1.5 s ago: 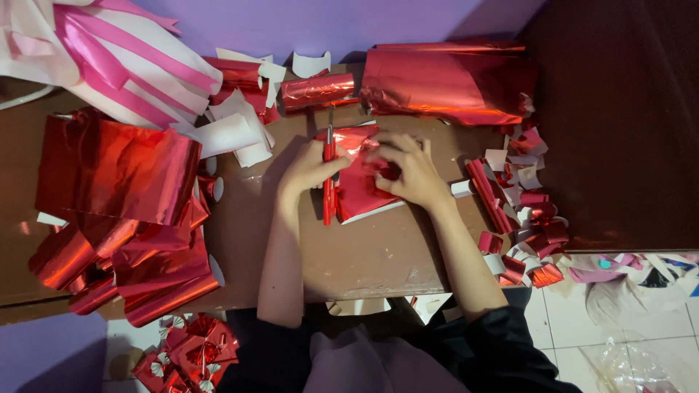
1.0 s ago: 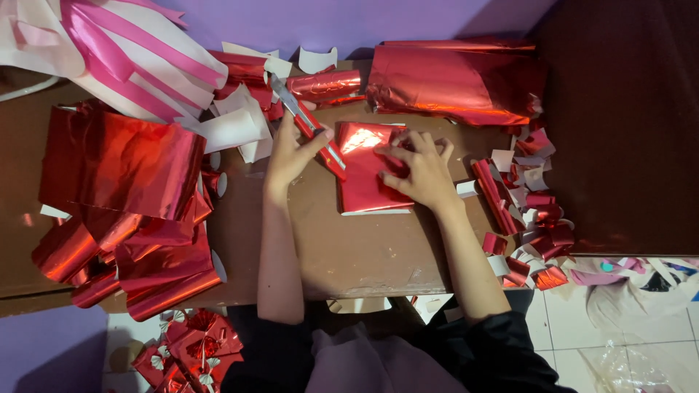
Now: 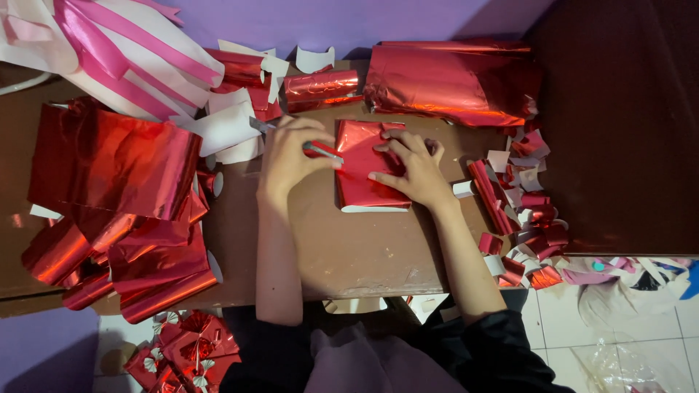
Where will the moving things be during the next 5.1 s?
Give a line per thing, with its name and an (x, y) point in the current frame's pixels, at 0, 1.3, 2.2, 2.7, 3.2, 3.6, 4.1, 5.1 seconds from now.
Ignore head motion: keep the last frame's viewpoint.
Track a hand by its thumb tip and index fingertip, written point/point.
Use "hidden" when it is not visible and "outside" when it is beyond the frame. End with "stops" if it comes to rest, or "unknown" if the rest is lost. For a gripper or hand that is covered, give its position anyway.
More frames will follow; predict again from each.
red utility knife: (297, 141) (286, 142) (286, 137) (290, 136) (290, 142) (289, 135) (288, 129) (289, 151)
left hand: (338, 164)/(333, 142) (330, 156)/(338, 149) (332, 146)/(338, 141) (337, 136)/(341, 129) (340, 151)/(345, 143) (336, 135)/(338, 129) (330, 126)/(331, 117) (339, 160)/(339, 153)

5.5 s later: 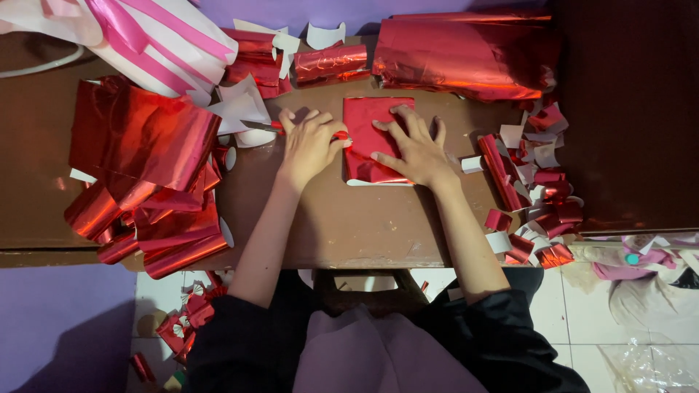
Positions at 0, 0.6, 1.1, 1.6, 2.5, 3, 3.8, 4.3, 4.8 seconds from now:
red utility knife: (297, 130) (298, 142) (300, 132) (300, 150) (297, 153) (295, 154) (299, 110) (298, 93) (302, 115)
left hand: (344, 144)/(344, 135) (344, 159)/(343, 150) (346, 147)/(345, 138) (344, 172)/(340, 163) (347, 181)/(334, 171) (344, 177)/(334, 168) (342, 124)/(339, 117) (347, 103)/(339, 90) (346, 131)/(345, 122)
right hand: (373, 155)/(379, 129) (373, 154)/(379, 130) (373, 155)/(378, 130) (373, 154)/(378, 128) (374, 153)/(379, 129) (368, 167)/(377, 127) stops

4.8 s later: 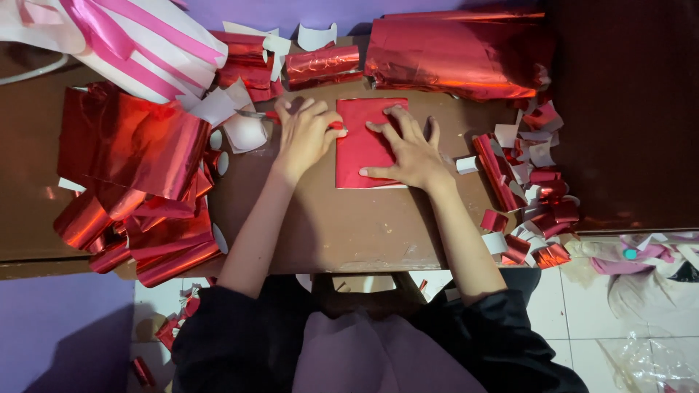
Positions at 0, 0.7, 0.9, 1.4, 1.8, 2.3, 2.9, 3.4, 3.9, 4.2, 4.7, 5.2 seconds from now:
red utility knife: (294, 119) (291, 98) (291, 106) (298, 165) (295, 158) (301, 173) (306, 165) (289, 163) (279, 172) (276, 163) (284, 166) (281, 167)
folded red foil sheet: (371, 143) (372, 143) (372, 143) (374, 141) (383, 137) (370, 142) (370, 146) (367, 149) (368, 148) (357, 146) stops
left hand: (340, 133)/(338, 125) (338, 103)/(333, 91) (337, 113)/(334, 105) (348, 177)/(332, 172) (335, 148)/(327, 149) (336, 169)/(326, 162) (315, 171)/(311, 146) (273, 170)/(278, 159) (300, 177)/(287, 166) (299, 165)/(297, 149) (307, 169)/(304, 148) (306, 169)/(305, 150)
right hand: (361, 172)/(369, 127) (363, 172)/(370, 125) (364, 172)/(369, 127) (363, 159)/(371, 125) (390, 129)/(397, 121) (394, 140)/(389, 138) (395, 141)/(408, 129) (367, 176)/(366, 157) (377, 174)/(372, 151) (390, 150)/(390, 128) (399, 139)/(403, 131) (420, 128)/(412, 117)

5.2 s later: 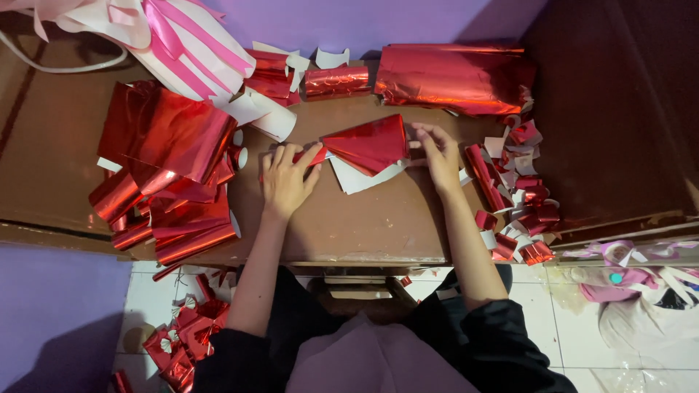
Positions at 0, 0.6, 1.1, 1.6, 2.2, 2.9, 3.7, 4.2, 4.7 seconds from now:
left hand: (318, 166)/(318, 149) (318, 166)/(319, 149) (318, 166)/(319, 149) (318, 165)/(320, 149) (318, 165)/(320, 148) (319, 165)/(319, 148) (314, 162)/(314, 148) (314, 163)/(314, 147) (341, 187)/(337, 171)
right hand: (421, 132)/(413, 124) (422, 162)/(421, 153) (418, 167)/(418, 161) (434, 139)/(431, 142) (485, 117)/(484, 125) (499, 138)/(545, 105) (353, 159)/(350, 143) (353, 169)/(348, 147) (357, 164)/(348, 147)

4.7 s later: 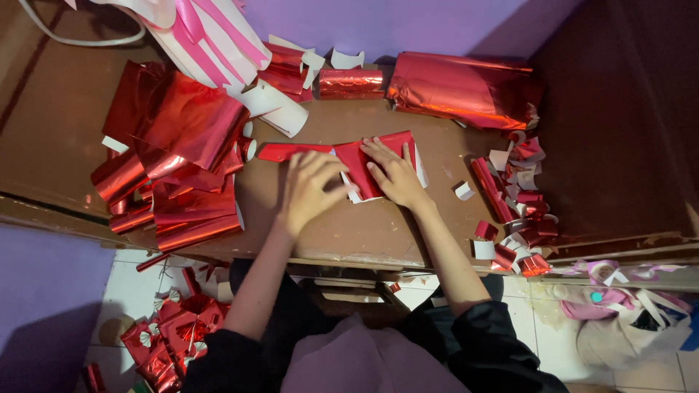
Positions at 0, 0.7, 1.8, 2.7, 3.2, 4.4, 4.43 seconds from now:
left hand: (351, 186)/(349, 170) (359, 203)/(354, 197) (321, 159)/(323, 153) (337, 159)/(335, 151) (329, 153)/(328, 151) stops
right hand: (368, 164)/(360, 147) (364, 171)/(373, 151) (361, 174)/(350, 159) (362, 174)/(354, 150) (358, 174)/(353, 154) stops

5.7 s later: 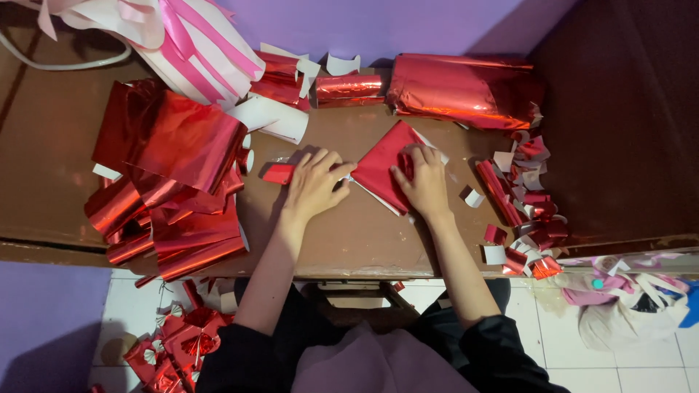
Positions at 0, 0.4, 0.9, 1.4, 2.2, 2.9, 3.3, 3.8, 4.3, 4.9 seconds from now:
red utility knife: (307, 175) (322, 177) (318, 176) (321, 177) (321, 176) (322, 176) (323, 175) (322, 173) (326, 173) (328, 171)
folded red foil sheet: (398, 167) (412, 161) stops
left hand: (346, 181)/(350, 172) (360, 182)/(365, 173) (352, 183)/(351, 181) (357, 182)/(354, 181) (356, 180)/(352, 178) (357, 180)/(355, 178) (361, 180)/(358, 177) (359, 176)/(357, 173) (364, 176)/(361, 173) (364, 174)/(362, 172)
right hand: (394, 170)/(401, 154) (382, 166)/(403, 155) (384, 167)/(399, 141) stops

